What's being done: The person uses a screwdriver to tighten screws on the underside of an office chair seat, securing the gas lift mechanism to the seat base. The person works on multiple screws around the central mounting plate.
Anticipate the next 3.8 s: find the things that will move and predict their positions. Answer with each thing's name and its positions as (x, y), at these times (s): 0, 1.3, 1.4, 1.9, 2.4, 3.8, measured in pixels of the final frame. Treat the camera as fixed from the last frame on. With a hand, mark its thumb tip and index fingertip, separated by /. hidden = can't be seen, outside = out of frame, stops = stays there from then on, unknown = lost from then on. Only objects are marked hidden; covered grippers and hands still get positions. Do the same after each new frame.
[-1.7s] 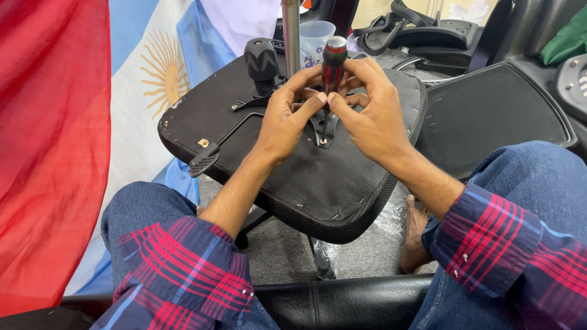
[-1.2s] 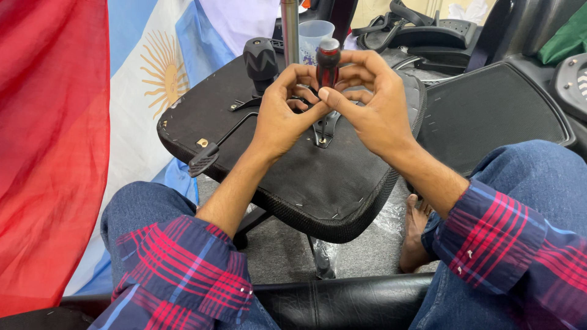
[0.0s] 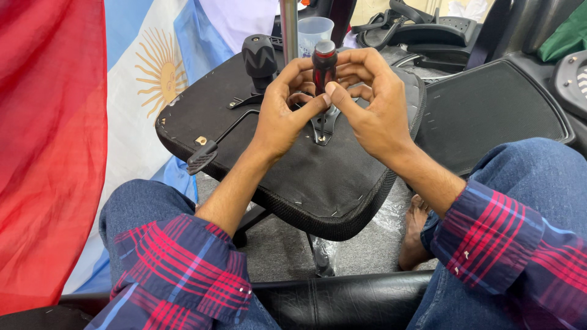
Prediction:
red and black screwdriver: (324, 81) (327, 79) (328, 81) (331, 81) (335, 83) (338, 83)
left hand: (330, 98)/(325, 69) (333, 98)/(311, 75) (332, 103)/(315, 82) (334, 103)/(314, 74) (338, 106)/(316, 78) (341, 109)/(332, 88)
right hand: (329, 87)/(334, 62) (327, 86)/(332, 58) (336, 89)/(335, 65) (334, 81)/(334, 53) (333, 82)/(333, 51) (324, 89)/(329, 67)

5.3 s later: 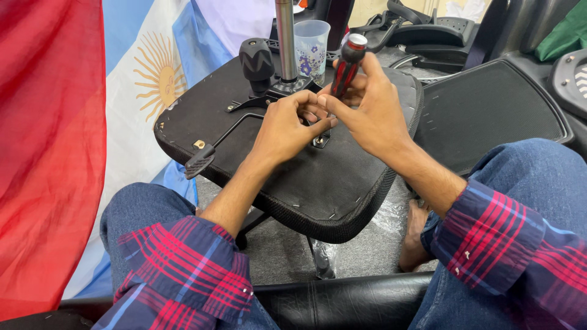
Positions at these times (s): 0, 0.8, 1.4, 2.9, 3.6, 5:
red and black screwdriver: (342, 81) (332, 78) (333, 80) (339, 80) (326, 81) (326, 81)
left hand: (334, 122)/(324, 110) (331, 122)/(323, 117) (329, 124)/(321, 116) (329, 126)/(324, 120) (325, 134)/(323, 128) (330, 135)/(322, 130)
right hand: (325, 100)/(341, 67) (325, 100)/(334, 71) (325, 99)/(334, 71) (323, 103)/(322, 81) (318, 103)/(318, 79) (321, 104)/(326, 83)

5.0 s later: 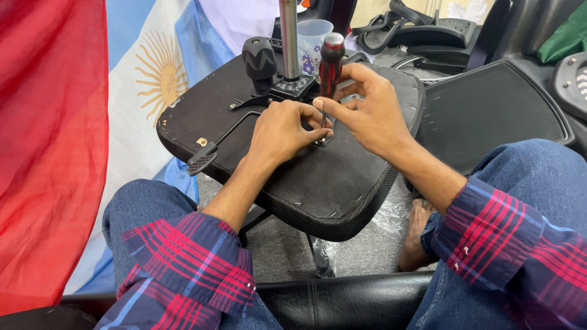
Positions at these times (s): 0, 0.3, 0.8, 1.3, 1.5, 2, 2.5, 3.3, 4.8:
red and black screwdriver: (328, 81) (330, 77) (334, 82) (324, 79) (325, 80) (331, 83) (340, 78) (346, 80) (357, 78)
left hand: (331, 134)/(324, 128) (331, 134)/(324, 129) (332, 137)/(322, 133) (333, 137)/(321, 133) (332, 138)/(320, 134) (332, 139)/(319, 136) (323, 141)/(320, 133) (320, 137)/(320, 133) (317, 137)/(323, 129)
right hand: (322, 103)/(328, 82) (324, 94)/(329, 70) (322, 101)/(333, 79) (321, 97)/(324, 76) (320, 102)/(326, 79) (317, 105)/(325, 82) (338, 90)/(331, 68) (330, 93)/(326, 77) (345, 91)/(349, 68)

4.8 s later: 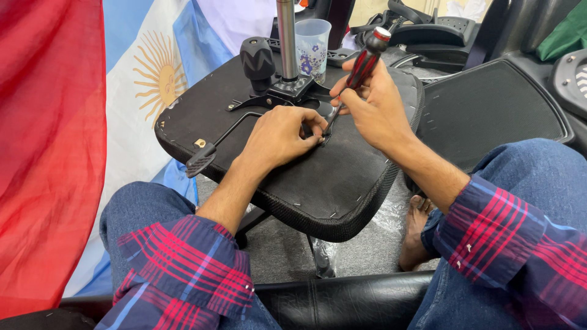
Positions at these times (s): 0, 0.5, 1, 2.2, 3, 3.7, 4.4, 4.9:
red and black screwdriver: (356, 77) (345, 76) (352, 75) (341, 75) (335, 79) (321, 75) (315, 83) (316, 83)
left hand: (316, 136)/(322, 128) (320, 137)/(321, 131) (323, 138)/(322, 128) (321, 139)/(315, 133) (328, 122)/(323, 117) (323, 115)/(327, 113) (324, 122)/(313, 99) (326, 96)/(311, 83)
right hand: (344, 90)/(348, 67) (330, 93)/(349, 65) (337, 87)/(338, 71) (329, 88)/(331, 77) (320, 102)/(324, 80) (324, 97)/(325, 71) (315, 110)/(320, 93) (318, 119)/(313, 109)

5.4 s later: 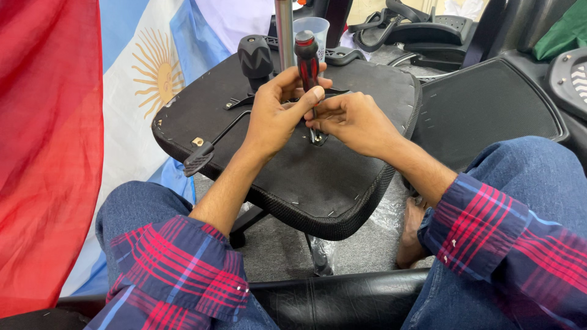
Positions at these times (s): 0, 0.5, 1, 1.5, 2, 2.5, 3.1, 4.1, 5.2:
red and black screwdriver: (310, 79) (319, 80) (311, 82) (323, 76) (323, 77) (328, 75) (326, 78) (324, 74) (330, 76)
left hand: (320, 93)/(321, 70) (322, 94)/(331, 71) (327, 98)/(328, 72) (329, 88)/(322, 65) (330, 88)/(331, 75) (326, 89)/(326, 66) (328, 97)/(335, 82) (330, 92)/(335, 74) (322, 91)/(324, 68)

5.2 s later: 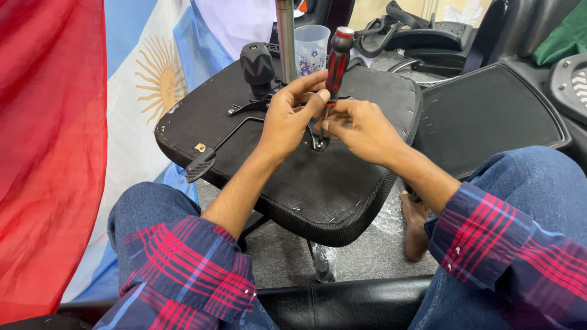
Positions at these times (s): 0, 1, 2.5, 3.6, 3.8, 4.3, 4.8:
red and black screwdriver: (334, 79) (311, 84) (340, 80) (347, 80) (344, 82) (336, 79) (321, 81)
left hand: (325, 94)/(327, 71) (326, 98)/(333, 73) (334, 92)/(334, 73) (335, 97)/(340, 72) (340, 103)/(344, 85) (336, 104)/(336, 83) (332, 96)/(336, 75)
right hand: (322, 122)/(319, 119) (319, 124)/(312, 116) (327, 122)/(329, 116) (326, 130)/(322, 126) (323, 132)/(329, 129) (325, 132)/(318, 127) (317, 131)/(315, 126)

